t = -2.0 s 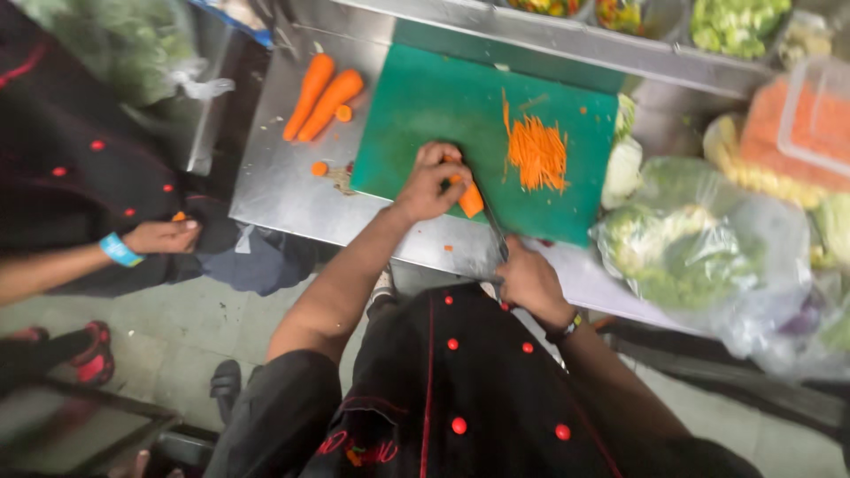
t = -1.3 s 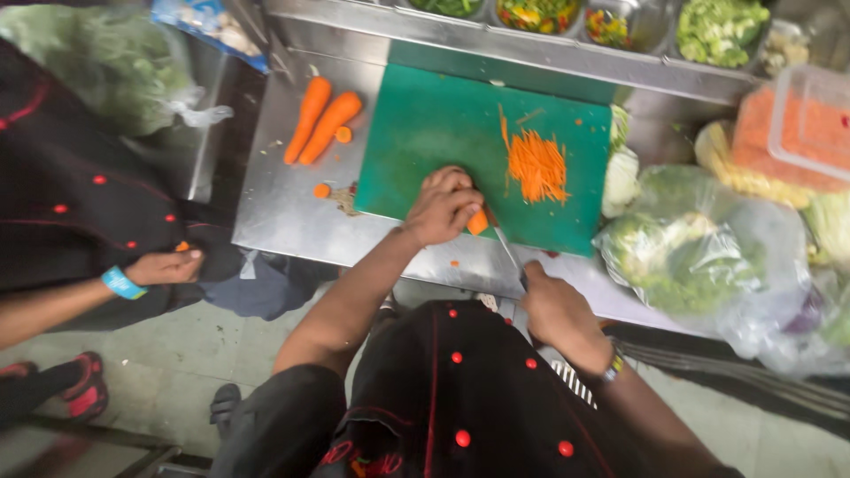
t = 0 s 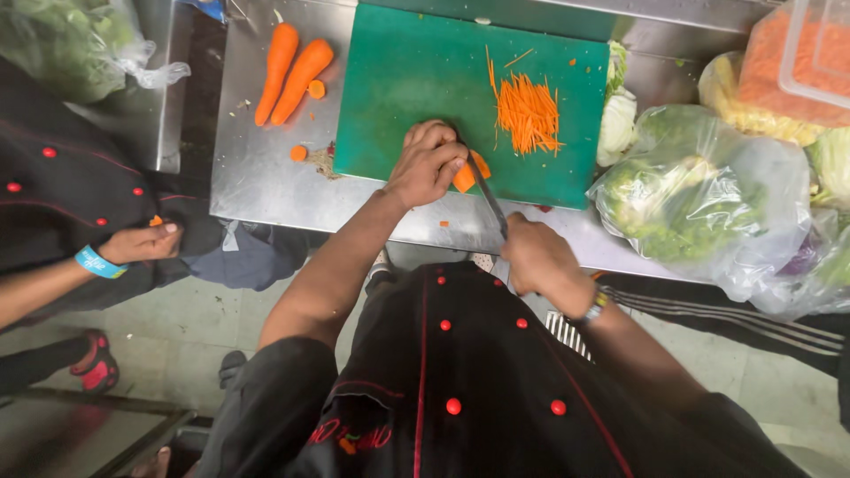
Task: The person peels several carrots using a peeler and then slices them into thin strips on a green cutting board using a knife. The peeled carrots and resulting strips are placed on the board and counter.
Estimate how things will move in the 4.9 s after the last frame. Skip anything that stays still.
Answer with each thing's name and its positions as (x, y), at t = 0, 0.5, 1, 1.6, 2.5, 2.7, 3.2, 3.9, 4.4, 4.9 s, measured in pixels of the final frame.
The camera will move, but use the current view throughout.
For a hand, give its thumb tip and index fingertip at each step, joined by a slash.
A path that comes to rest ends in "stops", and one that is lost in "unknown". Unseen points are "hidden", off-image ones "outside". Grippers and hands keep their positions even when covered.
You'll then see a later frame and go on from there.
kitchen knife with dark handle: (490, 199) (491, 207) (486, 200) (476, 198) (468, 193) (468, 192) (469, 194) (470, 192) (468, 177) (476, 172)
right hand: (517, 264)/(519, 239) (513, 268)/(516, 243) (509, 266)/(513, 243) (490, 245)/(491, 226) (484, 256)/(479, 248) (484, 258)/(478, 249) (484, 258)/(480, 249) (485, 255)/(480, 247) (489, 249)/(486, 244) (495, 246)/(490, 240)

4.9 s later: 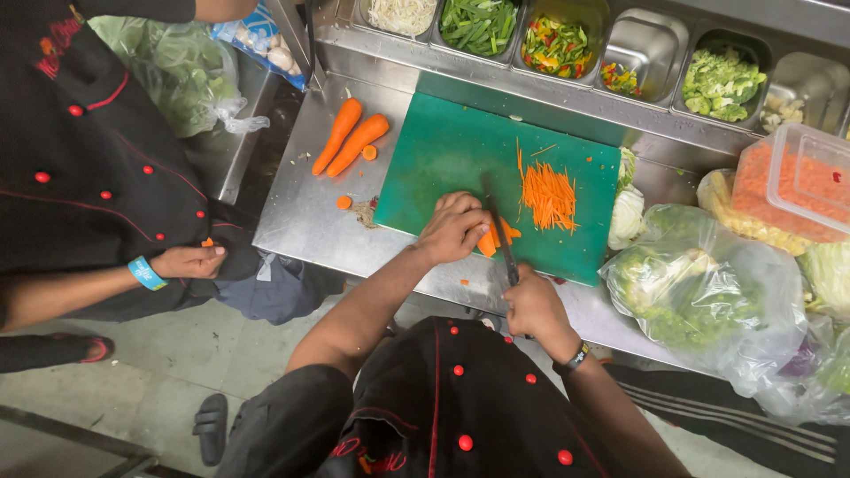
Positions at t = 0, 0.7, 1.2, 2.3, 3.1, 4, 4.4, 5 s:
kitchen knife with dark handle: (502, 239) (506, 229) (509, 239) (496, 258) (487, 245) (495, 238) (485, 237) (484, 235)
right hand: (514, 308)/(510, 303) (517, 307)/(511, 300) (518, 311)/(515, 304) (513, 295)/(516, 286) (502, 299)/(506, 279) (513, 319)/(515, 296) (495, 302)/(501, 276) (499, 293)/(506, 276)

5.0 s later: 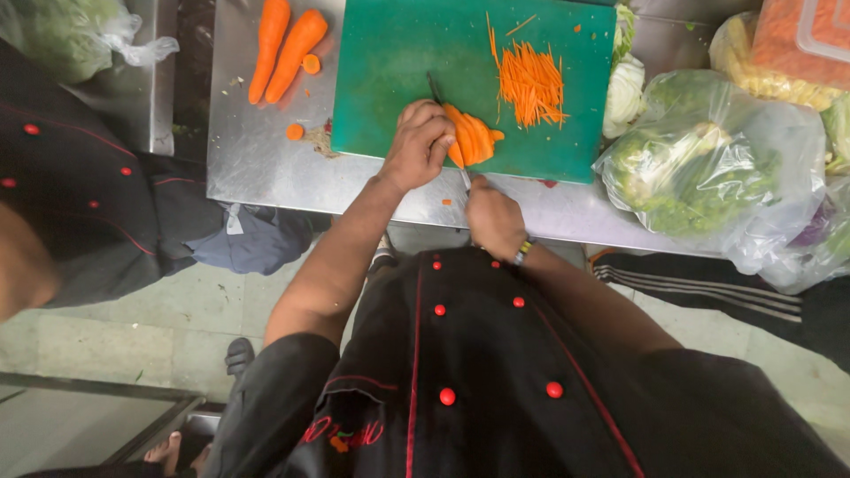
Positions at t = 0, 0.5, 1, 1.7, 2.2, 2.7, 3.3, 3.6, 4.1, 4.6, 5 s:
kitchen knife with dark handle: (458, 154) (475, 174) (463, 145) (535, 131) (557, 130) (514, 134) (501, 176) (493, 147) (500, 158) (485, 145) (493, 155)
peeled carrot piece: (453, 150) (452, 153) (419, 148) (382, 120) stops
stack of flat carrot slices: (473, 135) (473, 135) (473, 135) (454, 120) (442, 139) (442, 139) (470, 146) stops
left hand: (450, 141)/(451, 134) (448, 140)/(449, 133) (418, 124)/(418, 110) (492, 143)/(484, 126) (525, 106)/(520, 98) unknown
right hand: (482, 217)/(488, 197) (498, 241)/(500, 216) (481, 226)/(481, 222) (534, 226)/(527, 217) (539, 228)/(532, 217) (507, 220)/(507, 202) (524, 251)/(526, 222) (520, 231)/(527, 197) (526, 246)/(522, 207) (515, 210)/(518, 191) (511, 240)/(510, 208)

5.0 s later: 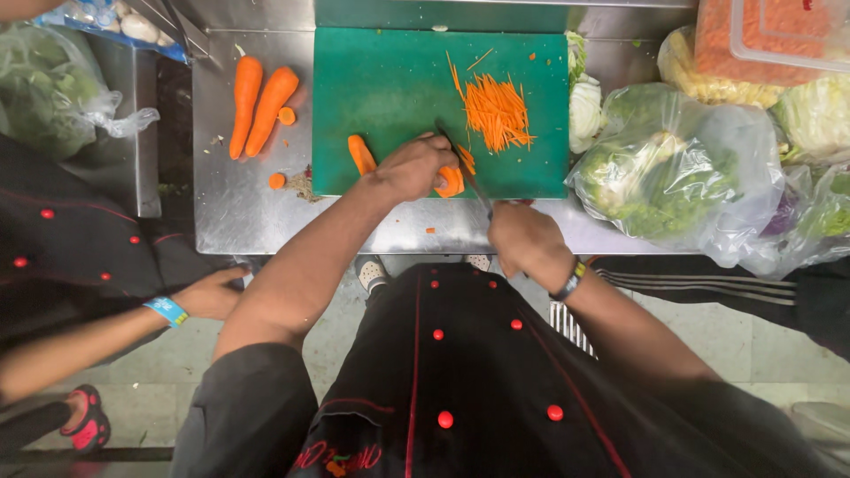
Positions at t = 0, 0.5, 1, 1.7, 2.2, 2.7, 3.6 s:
kitchen knife with dark handle: (473, 183) (465, 174) (456, 172) (466, 180) (464, 176) (459, 172) (490, 98)
stack of flat carrot slices: (448, 178) (449, 180) (445, 181) (446, 181) (446, 178) (446, 183) (429, 166)
left hand: (441, 189)/(454, 167) (440, 189)/(453, 169) (441, 189)/(452, 168) (443, 188)/(451, 171) (442, 188)/(450, 169) (443, 191)/(451, 173) (445, 226)/(438, 215)
right hand: (500, 261)/(496, 231) (499, 256)/(495, 228) (486, 233)/(486, 213) (492, 254)/(489, 227) (496, 264)/(491, 231) (491, 254)/(488, 224) (516, 193)/(509, 172)

